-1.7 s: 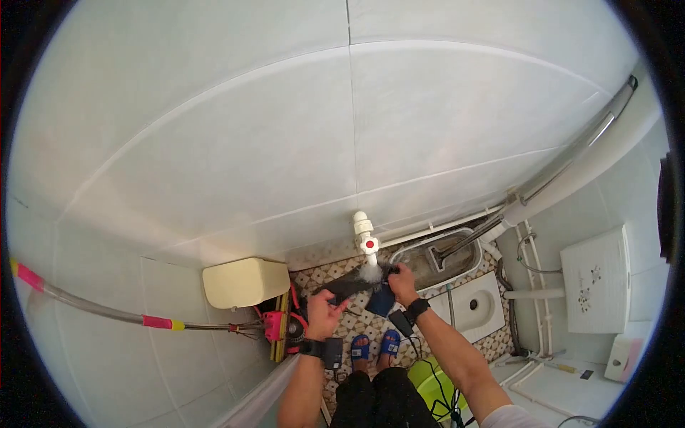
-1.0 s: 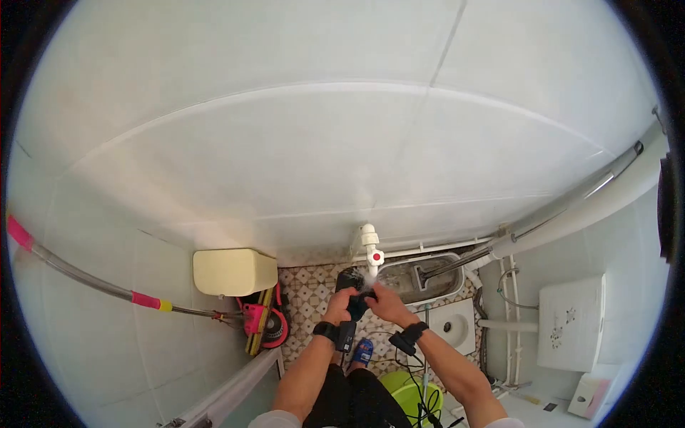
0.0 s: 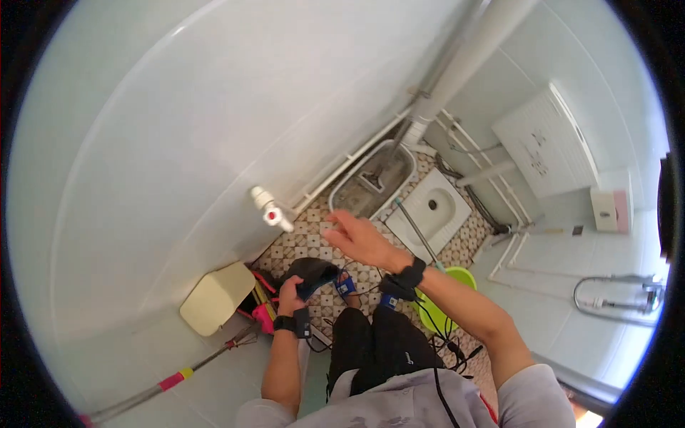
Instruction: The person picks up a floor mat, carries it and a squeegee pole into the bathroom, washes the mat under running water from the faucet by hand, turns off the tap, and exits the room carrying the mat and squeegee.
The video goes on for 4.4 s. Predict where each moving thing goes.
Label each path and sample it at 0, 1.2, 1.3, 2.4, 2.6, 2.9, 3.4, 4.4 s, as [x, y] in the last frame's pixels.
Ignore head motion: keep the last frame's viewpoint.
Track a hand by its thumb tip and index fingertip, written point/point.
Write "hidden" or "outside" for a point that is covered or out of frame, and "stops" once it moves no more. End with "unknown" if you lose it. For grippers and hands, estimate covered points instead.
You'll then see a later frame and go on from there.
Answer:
dark grey cloth mat: [310, 273] [370, 317] [378, 322] [370, 303] [357, 301] [354, 295] [361, 288] [363, 321]
metal squeegee pole with teal grip: [430, 251] [430, 251] [430, 251] [430, 251] [430, 251] [430, 251] [430, 251] [433, 274]
left hand: [302, 276]/[306, 274] [337, 321]/[339, 321] [347, 325]/[347, 324] [356, 287]/[352, 289] [346, 285]/[341, 289] [341, 284]/[337, 284] [346, 277]/[344, 280] [328, 333]/[326, 319]
right hand: [328, 232]/[332, 219] [483, 380]/[480, 382] [479, 387]/[477, 388] [464, 405]/[462, 404] [451, 408]/[449, 409] [443, 410]/[439, 412] [436, 411]/[432, 413] [465, 340]/[467, 334]

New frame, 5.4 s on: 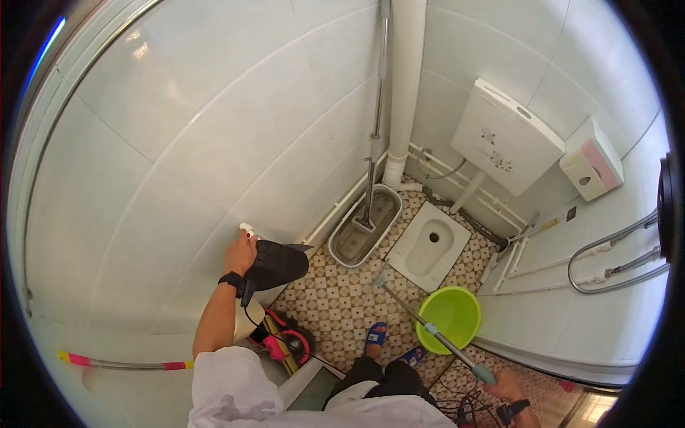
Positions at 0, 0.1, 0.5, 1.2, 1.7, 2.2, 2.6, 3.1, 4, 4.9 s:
dark grey cloth mat: [276, 264] [280, 262] [300, 317] [364, 420] [360, 414] [358, 419] [359, 419] [359, 419] [358, 419] [338, 407]
metal squeegee pole with teal grip: [430, 328] [428, 333] [410, 335] [427, 336] [420, 348] [411, 344] [413, 349] [411, 352] [415, 343] [432, 291]
left hand: [254, 234]/[245, 231] [254, 228]/[246, 234] [274, 309]/[273, 316] [334, 412]/[334, 415] [336, 410]/[337, 412] [334, 412]/[335, 414] [335, 413]/[337, 415] [334, 414]/[335, 415] [332, 412]/[333, 413] [306, 406]/[308, 407]
right hand: [487, 386]/[496, 382] [487, 389]/[496, 384] [485, 379]/[492, 368] [509, 385]/[513, 376] [507, 406]/[502, 398] [519, 391]/[503, 397] [522, 392]/[508, 396] [513, 404]/[505, 401] [511, 412]/[510, 395] [517, 357]/[511, 355]

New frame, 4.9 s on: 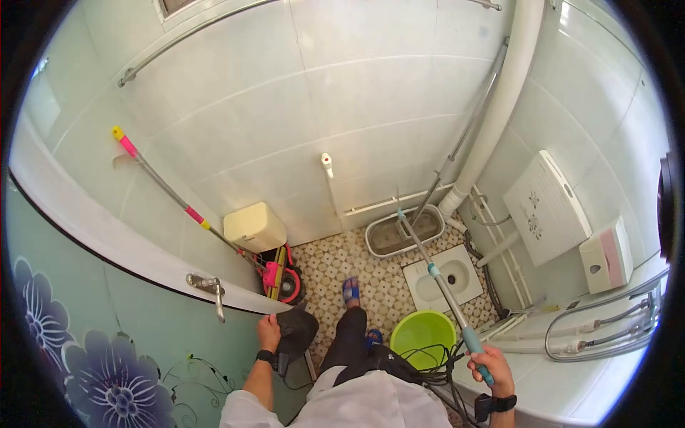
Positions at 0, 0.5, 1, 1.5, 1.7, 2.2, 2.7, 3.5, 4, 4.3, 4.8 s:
dark grey cloth mat: [295, 333] [294, 322] [286, 269] [289, 215] [294, 207] [319, 200] [323, 192] [323, 253] hidden hidden hidden
metal squeegee pole with teal grip: [435, 271] [445, 272] [430, 283] [419, 287] [419, 292] [426, 312] [430, 315] [394, 422] outside outside hidden
left hand: [273, 312]/[272, 317] [270, 293]/[269, 296] [273, 238]/[269, 239] [291, 186]/[290, 186] [299, 177]/[297, 178] [335, 159]/[320, 168] [331, 166]/[323, 162] [326, 226]/[322, 220] unknown
right hand: [475, 354]/[470, 353] [481, 345]/[478, 346] [459, 344]/[457, 348] [438, 353]/[436, 356] [433, 357]/[430, 360] [415, 381]/[413, 384] [412, 393]/[412, 395] outside unknown

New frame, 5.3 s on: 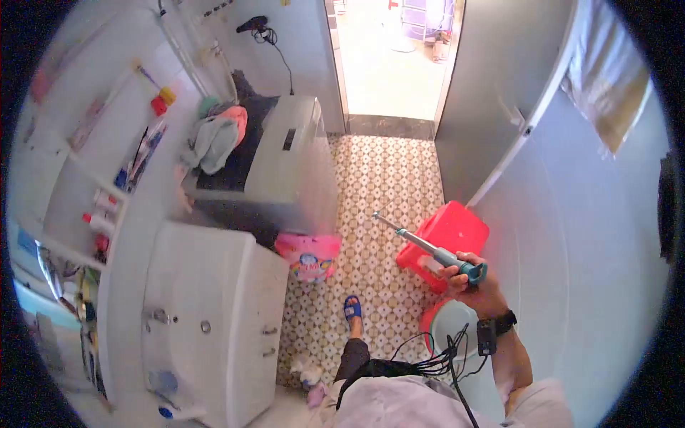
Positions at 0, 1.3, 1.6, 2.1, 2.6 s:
dark grey cloth mat: hidden hidden hidden [358, 125] [361, 88]
metal squeegee pole with teal grip: [404, 232] [399, 40] [405, 41] [401, 40] [400, 34]
left hand: [332, 380]/[328, 384] [345, 181]/[339, 186] [352, 162]/[346, 168] [350, 124]/[347, 128] [351, 85]/[343, 88]
right hand: [463, 250]/[449, 263] [426, 45]/[420, 52] [423, 48]/[425, 53] [421, 43]/[423, 46] [419, 37]/[421, 40]

